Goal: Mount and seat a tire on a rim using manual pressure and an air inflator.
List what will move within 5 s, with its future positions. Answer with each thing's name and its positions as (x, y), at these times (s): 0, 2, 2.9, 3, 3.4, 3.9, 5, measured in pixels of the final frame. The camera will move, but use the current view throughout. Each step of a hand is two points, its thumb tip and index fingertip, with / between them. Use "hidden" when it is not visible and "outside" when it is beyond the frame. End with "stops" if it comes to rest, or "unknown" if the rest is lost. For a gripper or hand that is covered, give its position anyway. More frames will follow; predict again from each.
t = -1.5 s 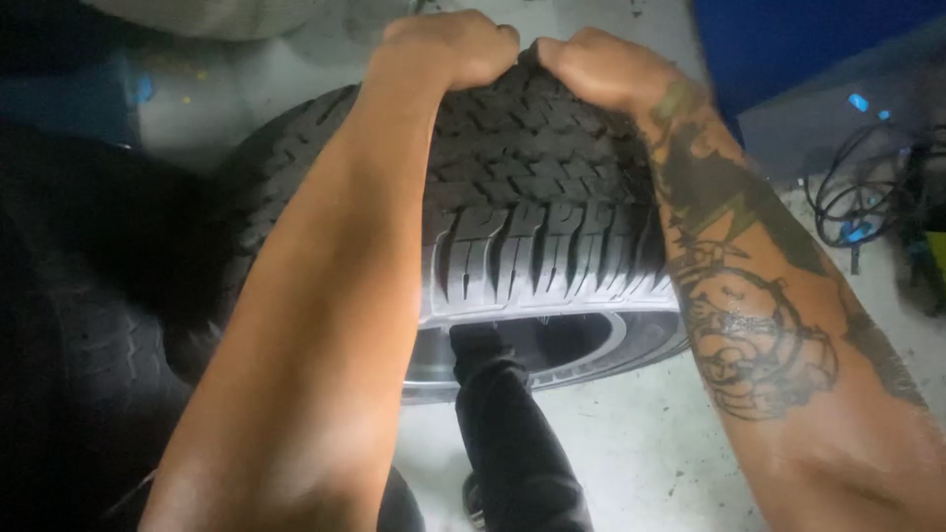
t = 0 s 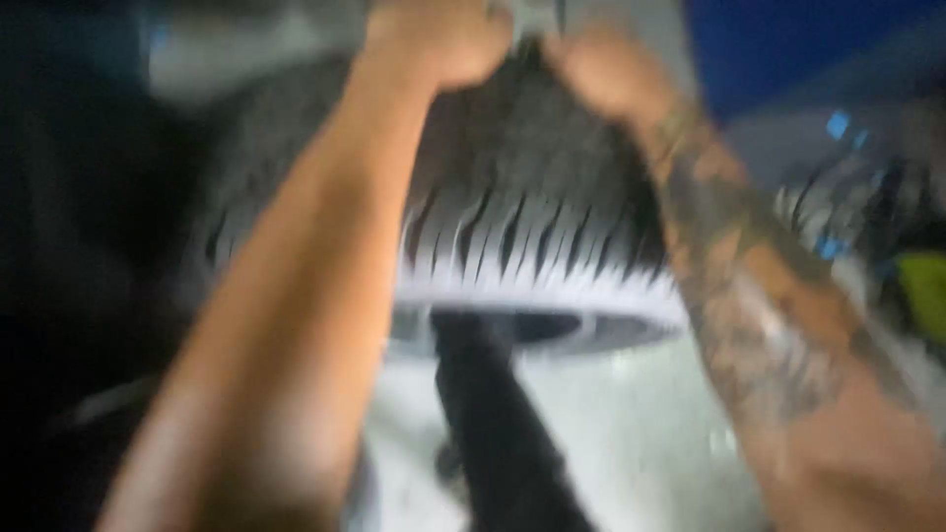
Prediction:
black tire on an alloy rim: (466, 199) (499, 218) (525, 220) (523, 209) (498, 235) (498, 201) (486, 236)
left hand: (505, 15)/(484, 8) (384, 35)/(364, 38) (390, 21)/(384, 23) (397, 19)/(388, 19) outside/(400, 3) (422, 16)/(411, 16) outside
right hand: (544, 51)/(561, 56) (613, 60)/(614, 53) outside/(592, 4) outside (569, 29)/(604, 18) outside/(609, 4) (571, 23)/(588, 28)

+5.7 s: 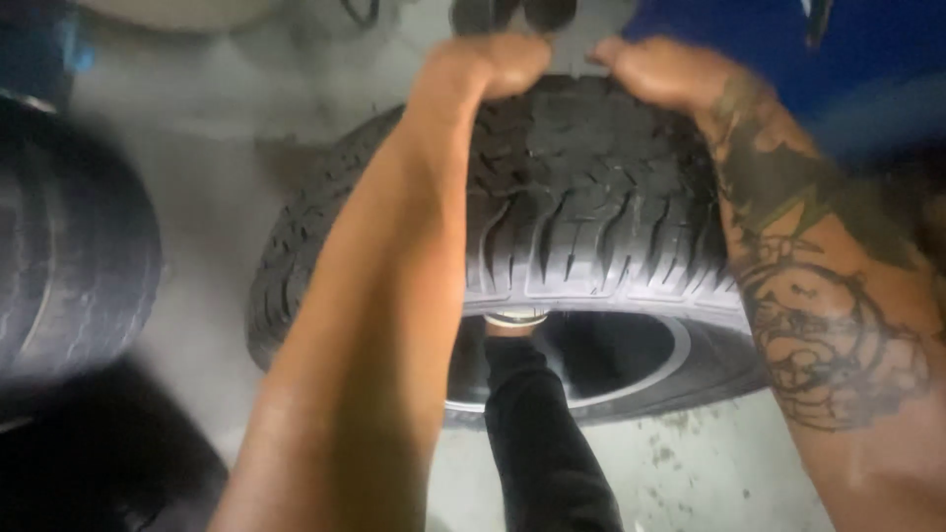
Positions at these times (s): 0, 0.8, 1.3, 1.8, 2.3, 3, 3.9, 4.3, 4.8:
black tire on an alloy rim: (525, 259) (554, 265) (535, 278) (557, 264) (578, 251) (548, 230) (535, 255) (547, 263) (570, 253)
left hand: outside/(521, 7) (500, 128)/(483, 140) (388, 166)/(382, 177) unknown
right hand: (610, 35)/(623, 51) (631, 105)/(639, 119) (651, 133)/(653, 144) unknown

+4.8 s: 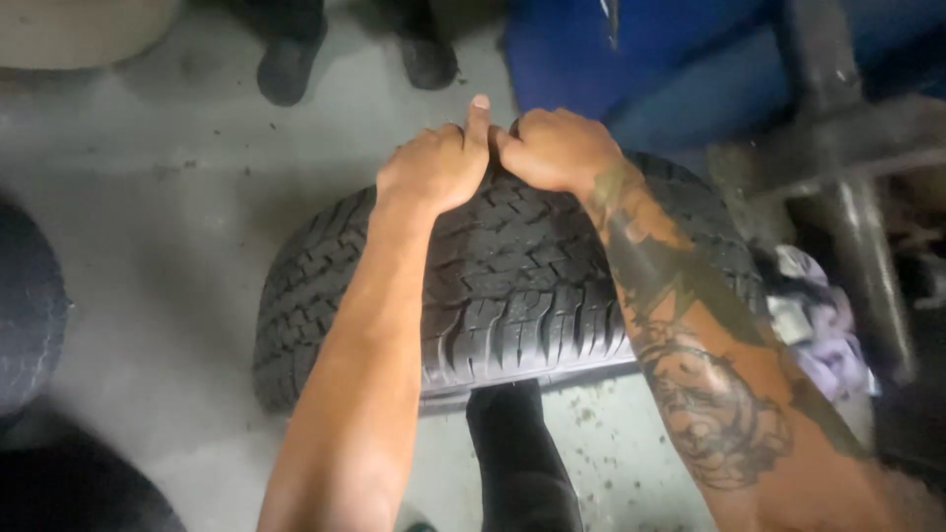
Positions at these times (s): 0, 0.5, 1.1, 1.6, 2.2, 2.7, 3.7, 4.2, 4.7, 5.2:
black tire on an alloy rim: (510, 273) (503, 292) (449, 353) (428, 319) (369, 342) (315, 374) (326, 434) (326, 429) (294, 425) (295, 435)
left hand: (480, 105)/(461, 143) (427, 141)/(415, 174) (446, 194)/(406, 215) (343, 154)/(306, 162) (103, 293)/(113, 291) (141, 224)/(119, 250) (176, 334)/(175, 339) (193, 323)/(188, 341) (186, 280)/(172, 300) (188, 280)/(183, 302)
right hand: (497, 132)/(523, 152) (451, 122)/(474, 137) (690, 344)/(686, 316) (642, 308)/(652, 260) (460, 278)/(461, 207) (281, 427)/(255, 345) (166, 311)/(241, 350) (173, 327)/(264, 350) (167, 253)/(261, 299) (176, 255)/(263, 274)

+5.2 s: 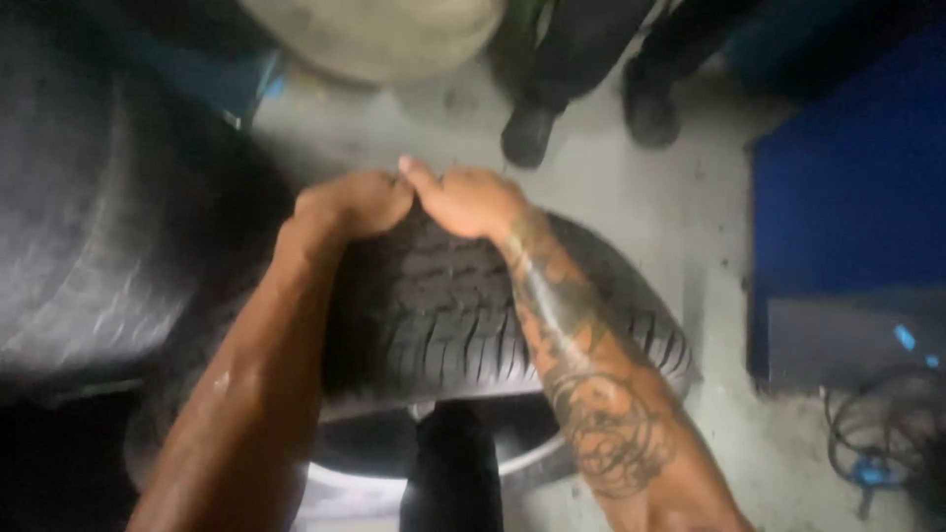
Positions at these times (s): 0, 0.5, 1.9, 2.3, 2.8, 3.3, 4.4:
black tire on an alloy rim: (414, 355) (404, 356) (553, 409) (581, 429) (635, 453) (685, 409) (749, 413)
left hand: (392, 201)/(376, 216) (468, 236)/(459, 247) (532, 439)/(520, 341) (560, 479)/(531, 386) (577, 475)/(578, 416) (786, 398)/(823, 374) (837, 271)/(844, 238)
right hand: (401, 178)/(441, 218) (483, 219)/(496, 235) (577, 370)/(626, 279) (554, 343)/(576, 272) (627, 448)/(684, 399) (693, 457)/(750, 404) (701, 470)/(809, 511)

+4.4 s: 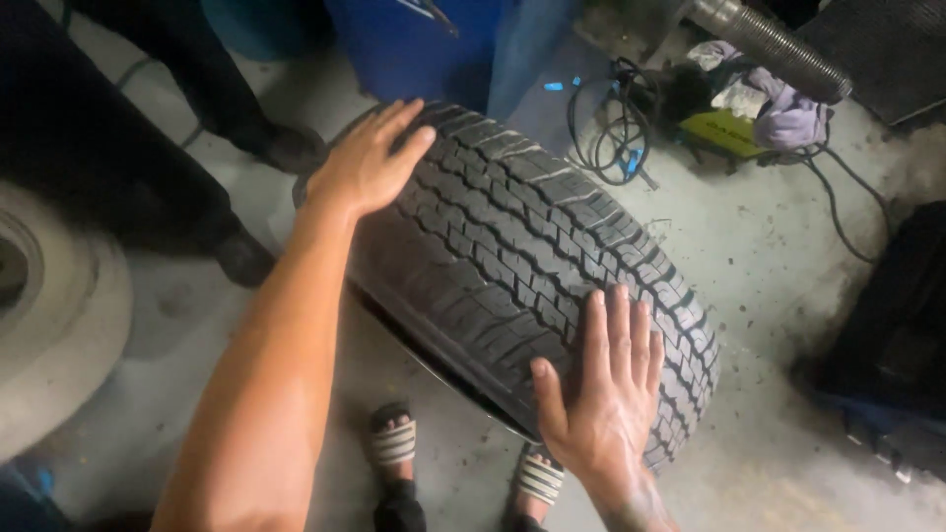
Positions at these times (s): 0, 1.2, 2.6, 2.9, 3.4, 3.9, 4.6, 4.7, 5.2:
black tire on an alloy rim: (517, 281) (487, 187) (471, 214) (457, 273) (437, 341) (460, 251) (488, 210) stops
left hand: (427, 137)/(413, 102) (454, 97)/(449, 58) (363, 76)/(356, 68) (339, 116)/(335, 109) (273, 265)/(274, 237) (324, 164)/(309, 171) (386, 26)/(375, 50) (390, 30)/(377, 51) (470, 65)/(459, 67)
right hand: (540, 361)/(604, 293) (472, 86)/(523, 53) (495, 162)/(576, 144) (414, 250)/(519, 226) (467, 399)/(543, 365) (576, 192)/(602, 171) (595, 130)/(630, 121) (596, 129)/(633, 120) (596, 139)/(629, 135)

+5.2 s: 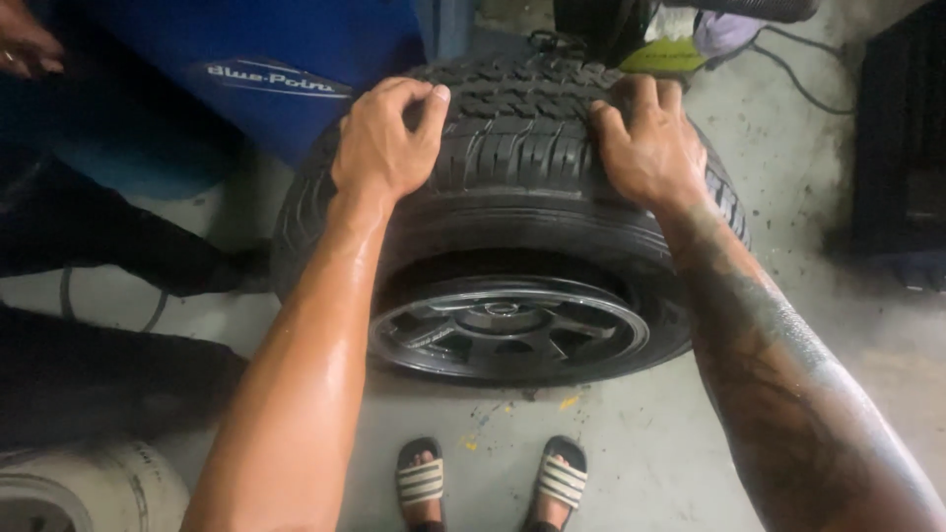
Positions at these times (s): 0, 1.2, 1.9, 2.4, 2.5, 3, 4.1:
black tire on an alloy rim: (513, 225) (566, 252) (550, 247) (535, 239) (536, 241) (540, 243) (532, 243)
left hand: (444, 91)/(429, 93) (497, 119)/(456, 111) (495, 122)/(460, 103) (498, 123)/(466, 99) stops
right hand: (599, 109)/(627, 88) (556, 134)/(595, 86) (556, 124)/(597, 88) (553, 121)/(590, 83) (553, 118)/(592, 80) (555, 118)/(594, 86) (550, 123)/(598, 91)

